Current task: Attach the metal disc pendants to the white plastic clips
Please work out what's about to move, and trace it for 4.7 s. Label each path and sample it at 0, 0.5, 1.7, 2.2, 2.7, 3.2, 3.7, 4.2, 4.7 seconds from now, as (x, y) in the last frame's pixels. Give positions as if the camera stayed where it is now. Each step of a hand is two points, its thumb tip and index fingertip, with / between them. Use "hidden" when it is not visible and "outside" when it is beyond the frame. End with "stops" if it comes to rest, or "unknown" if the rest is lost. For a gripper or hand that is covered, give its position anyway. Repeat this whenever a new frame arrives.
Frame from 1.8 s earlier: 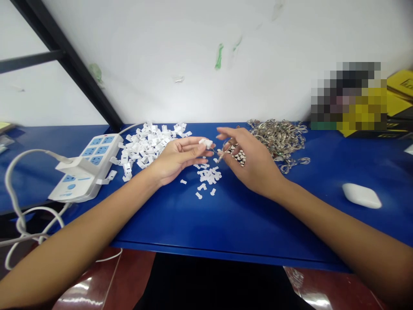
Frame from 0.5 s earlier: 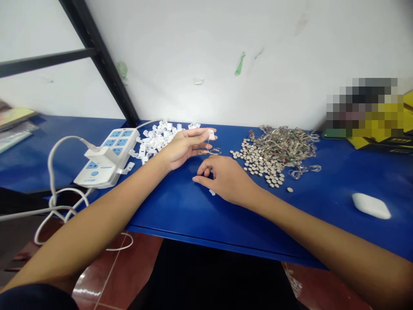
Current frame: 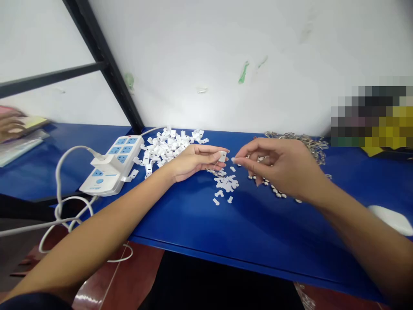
white plastic clip with metal clasp: (222, 157) (226, 161) (229, 162) (227, 160) (228, 161) (228, 162) (229, 162) (230, 163) (227, 158)
left hand: (221, 156)/(228, 151) (226, 160)/(233, 156) (229, 161)/(232, 158) (227, 161)/(233, 155) (227, 161)/(235, 155) (228, 163)/(235, 155) (228, 163)/(235, 155) (230, 164)/(236, 159) (227, 158)/(233, 153)
right hand: (234, 164)/(235, 165) (237, 159)/(230, 161) (241, 164)/(224, 156) (239, 156)/(235, 156) (233, 158)/(233, 158) (231, 160)/(231, 160) (233, 160)/(232, 161) (233, 159)/(234, 160) (237, 162)/(226, 157)

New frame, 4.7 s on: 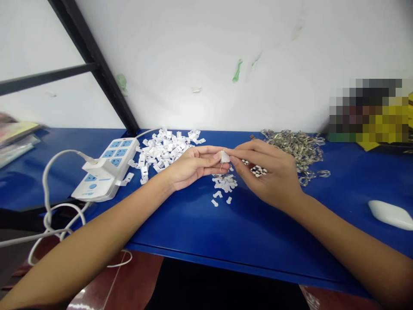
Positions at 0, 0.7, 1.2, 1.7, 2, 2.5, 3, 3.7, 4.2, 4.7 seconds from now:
white plastic clip with metal clasp: (225, 157) (224, 160) (223, 154) (222, 145) (221, 140) (220, 133) stops
white plastic clip: hidden hidden hidden hidden (198, 142) (221, 141) (217, 145) (219, 161) (180, 140) (216, 163)
left hand: (224, 157)/(230, 152) (224, 156)/(230, 155) (222, 149)/(219, 149) (185, 128)/(185, 133) (193, 130)/(192, 133) (222, 147)/(223, 144) (221, 148)/(223, 157) (226, 164)/(223, 159) (187, 143)/(184, 142) (211, 147)/(216, 147)
right hand: (235, 161)/(223, 157) (230, 167)/(219, 155) (224, 155)/(220, 152) (214, 134)/(208, 134) (205, 144)/(206, 145) (229, 152)/(231, 151) (258, 143)/(256, 148) (252, 154)/(251, 157) (250, 155)/(248, 157) (218, 167)/(215, 164)

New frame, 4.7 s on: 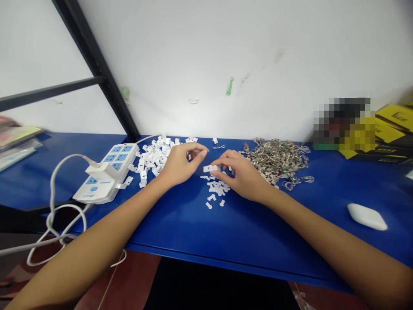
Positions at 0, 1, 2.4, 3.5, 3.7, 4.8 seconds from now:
white plastic clip: (210, 169) (213, 150) (223, 161) (221, 156) (221, 155) (223, 160)
metal swivel clasp: hidden (256, 150) (224, 170) (220, 166) (220, 166) (224, 170)
left hand: (206, 153)/(211, 154) (214, 155)/(217, 152) (223, 169)/(223, 164) (218, 162)/(219, 161) (218, 162)/(219, 161) (223, 168)/(220, 165)
right hand: (212, 172)/(210, 169) (255, 153)/(260, 156) (224, 165)/(222, 167) (228, 164)/(223, 165) (227, 167)/(224, 171) (224, 163)/(227, 160)

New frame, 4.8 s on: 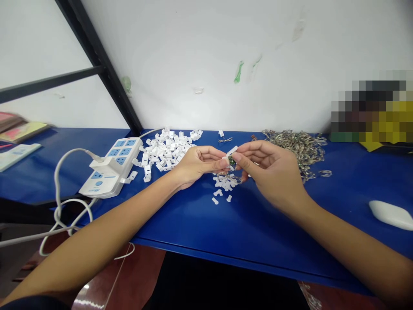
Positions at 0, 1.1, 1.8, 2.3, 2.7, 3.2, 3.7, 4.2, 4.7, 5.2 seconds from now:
metal swivel clasp: (232, 164) (218, 172) stops
left hand: (230, 162)/(227, 159) (229, 159)/(227, 155) (226, 160)/(231, 156) (226, 159)/(230, 155) (228, 161)/(231, 156) (226, 159)/(229, 156) (228, 160)/(229, 157) (226, 159)/(229, 158) (224, 156)/(227, 156) (227, 159)/(228, 158)
right hand: (232, 156)/(235, 154) (248, 152)/(240, 147) (236, 166)/(241, 167) (232, 163)/(234, 161) (234, 160)/(230, 161) (243, 153)/(237, 154) (234, 158)/(234, 160) (234, 158)/(228, 160) (245, 156)/(232, 155) (239, 157)/(238, 159)

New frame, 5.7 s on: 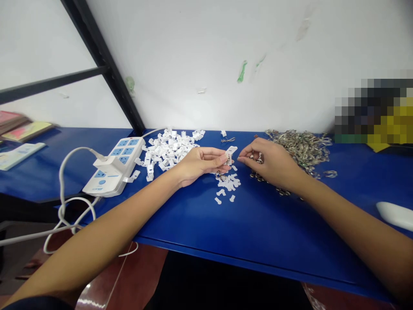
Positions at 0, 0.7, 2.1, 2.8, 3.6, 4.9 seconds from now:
white plastic clip: (230, 152) (231, 153) (232, 160) (227, 155) (229, 162) (229, 167)
metal swivel clasp: (221, 172) (222, 173) (249, 171) (226, 172) (219, 175) (216, 178)
left hand: (229, 158)/(231, 157) (228, 159)/(231, 157) (232, 160)/(237, 159) (228, 156)/(233, 151) (232, 162)/(237, 157) (231, 166)/(238, 168)
right hand: (240, 158)/(242, 159) (238, 157)/(233, 160) (241, 162)/(226, 155) (236, 168)/(235, 167) (239, 162)/(239, 163) (234, 166)/(232, 164)

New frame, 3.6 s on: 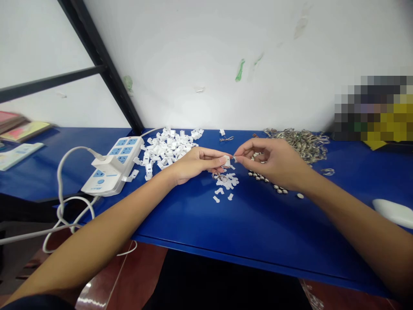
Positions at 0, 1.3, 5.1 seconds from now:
white plastic clip: (226, 161) (227, 166) (236, 133)
metal swivel clasp: (217, 174) (214, 177) (226, 132)
left hand: (229, 161)/(235, 155) (229, 164)/(236, 166) (199, 148)/(196, 143)
right hand: (236, 161)/(237, 161) (231, 165)/(230, 163) (407, 85)/(408, 88)

